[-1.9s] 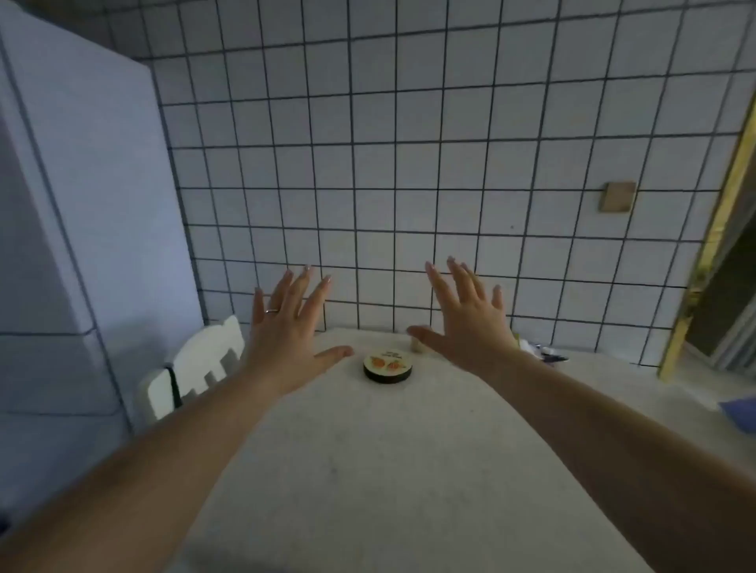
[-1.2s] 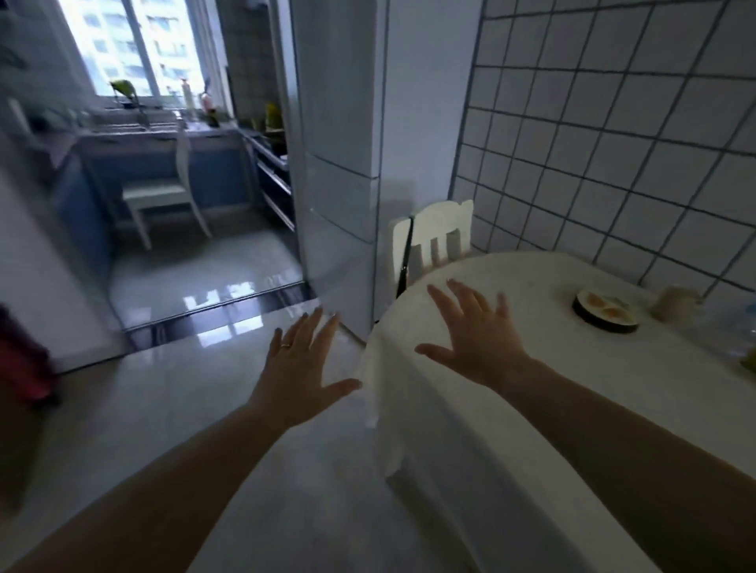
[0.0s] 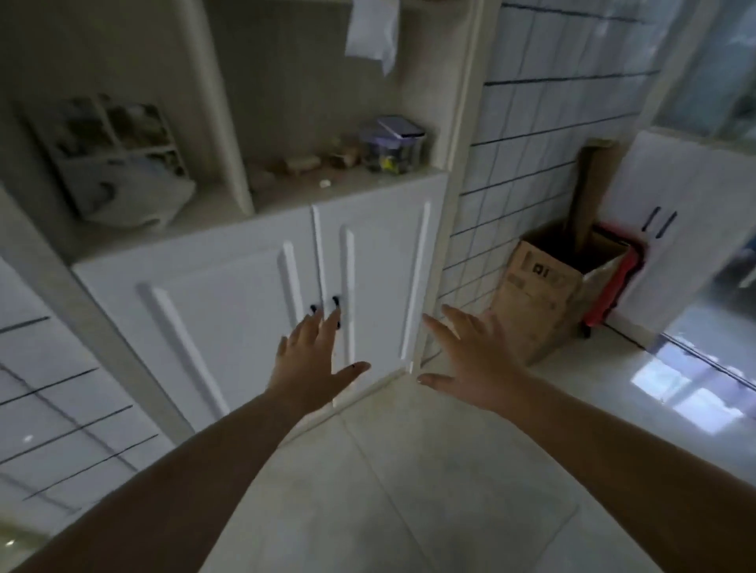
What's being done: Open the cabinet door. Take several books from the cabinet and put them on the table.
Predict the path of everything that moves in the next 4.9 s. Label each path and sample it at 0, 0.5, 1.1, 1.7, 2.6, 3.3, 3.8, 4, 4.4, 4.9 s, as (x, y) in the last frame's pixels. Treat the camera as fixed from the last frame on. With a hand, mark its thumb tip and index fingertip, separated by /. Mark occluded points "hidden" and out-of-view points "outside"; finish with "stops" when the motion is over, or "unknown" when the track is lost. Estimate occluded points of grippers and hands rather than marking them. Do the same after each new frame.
white cabinet door with black handle: (230, 331) (230, 331) (230, 331) (243, 324) (232, 399) (124, 463) (103, 467) (107, 463) (118, 440) (118, 440)
left hand: (365, 360)/(332, 303) (271, 305)/(230, 268) (305, 228)/(285, 198) (318, 241)/(293, 220) (272, 354)/(225, 329) outside/(16, 525) outside outside (107, 369)/(47, 340) (247, 296)/(219, 280)
right hand: (415, 374)/(424, 307) (305, 303)/(301, 256) (317, 228)/(308, 197) (320, 226)/(316, 223) (258, 368)/(250, 341) outside/(54, 454) outside/(1, 487) outside/(24, 444) (98, 356)/(122, 320) (260, 273)/(267, 258)

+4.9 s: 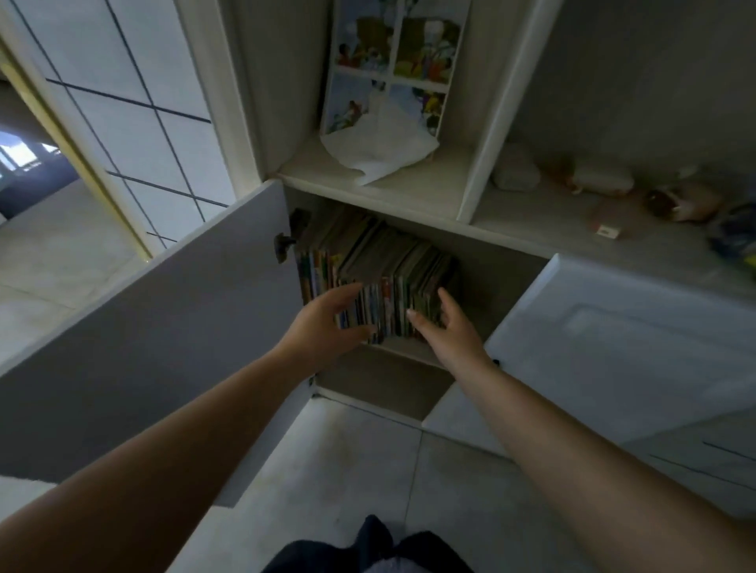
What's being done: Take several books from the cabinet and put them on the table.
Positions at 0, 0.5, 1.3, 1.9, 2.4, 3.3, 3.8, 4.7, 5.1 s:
stack of books with green cartoon bear cover: (430, 293) (430, 293) (434, 294) (440, 295) (444, 295) (416, 347) (397, 416) outside outside
left hand: (369, 325)/(361, 279) (417, 330)/(400, 294) (429, 317)/(410, 279) (435, 317)/(420, 294) (456, 319)/(424, 293) (411, 335)/(398, 322) (367, 366)/(370, 349) outside unknown
right hand: (408, 303)/(438, 282) (420, 317)/(441, 296) (417, 315)/(433, 295) (433, 317)/(436, 299) (453, 309)/(442, 310) (424, 342)/(433, 330) (431, 384)/(421, 387) outside unknown

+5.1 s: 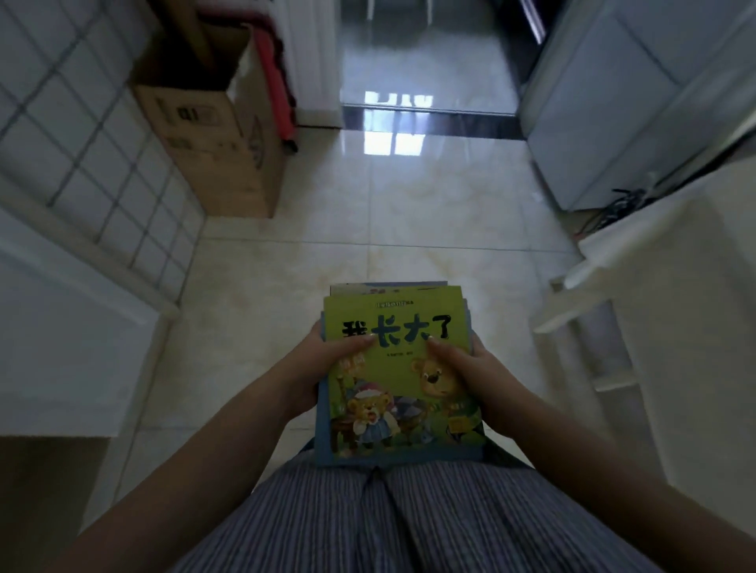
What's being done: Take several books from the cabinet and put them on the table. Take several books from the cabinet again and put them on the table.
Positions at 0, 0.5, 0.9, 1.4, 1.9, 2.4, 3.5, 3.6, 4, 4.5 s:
stack of books with green cartoon bear cover: (398, 376) (585, 359) (669, 274) outside outside outside outside outside outside outside
left hand: (373, 338)/(365, 320) (552, 323)/(544, 318) (640, 256)/(639, 258) (753, 218)/(755, 224) outside outside outside outside outside outside
right hand: (426, 340)/(433, 325) (605, 347)/(592, 342) (681, 291)/(680, 288) outside outside outside outside outside outside outside

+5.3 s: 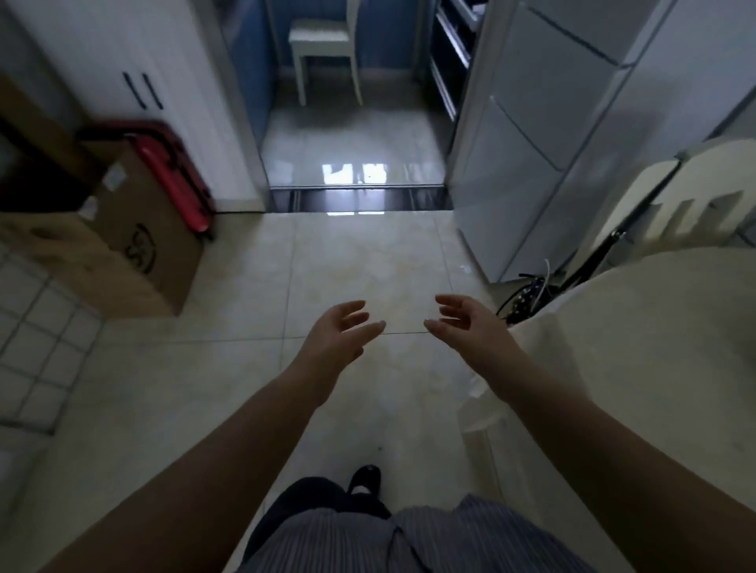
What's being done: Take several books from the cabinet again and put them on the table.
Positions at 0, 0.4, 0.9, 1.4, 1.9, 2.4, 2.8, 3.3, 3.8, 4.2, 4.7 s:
left hand: (384, 325)/(366, 303) (249, 476)/(227, 444) outside unknown
right hand: (424, 319)/(433, 294) (294, 449)/(301, 400) outside outside outside outside outside outside outside outside outside

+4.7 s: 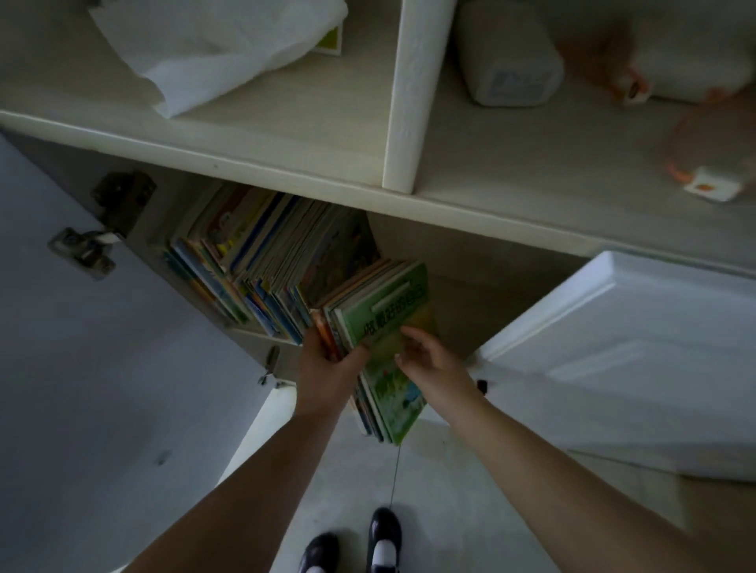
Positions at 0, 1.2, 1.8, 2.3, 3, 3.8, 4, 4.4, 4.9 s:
stack of books with green girl-with-umbrella cover: (380, 348) outside hidden hidden hidden hidden hidden hidden hidden
left hand: (366, 340)/(350, 316) outside unknown
right hand: (391, 353)/(393, 327) outside unknown

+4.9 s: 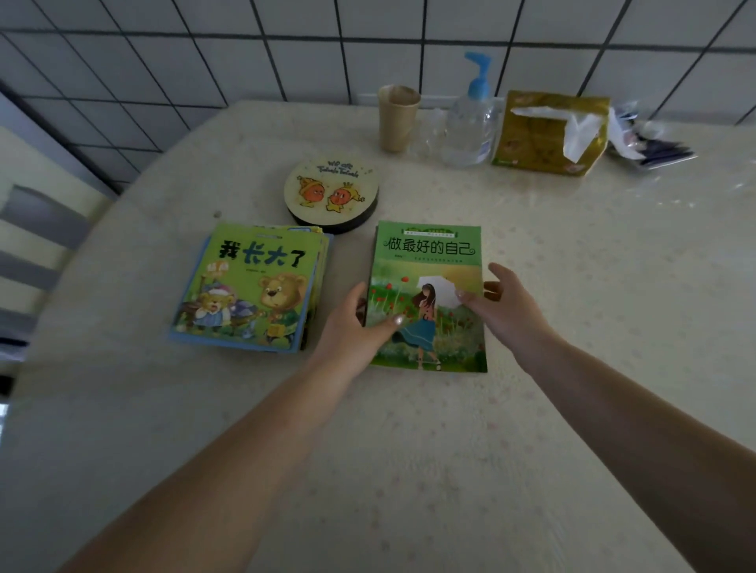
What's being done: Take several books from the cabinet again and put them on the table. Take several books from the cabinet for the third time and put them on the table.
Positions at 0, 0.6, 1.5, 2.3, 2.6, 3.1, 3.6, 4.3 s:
stack of books with green girl-with-umbrella cover: (426, 295) (402, 361) hidden hidden hidden hidden hidden hidden
left hand: (404, 314)/(374, 282) (258, 481)/(245, 445) unknown
right hand: (459, 286)/(491, 261) (326, 456)/(329, 404) unknown

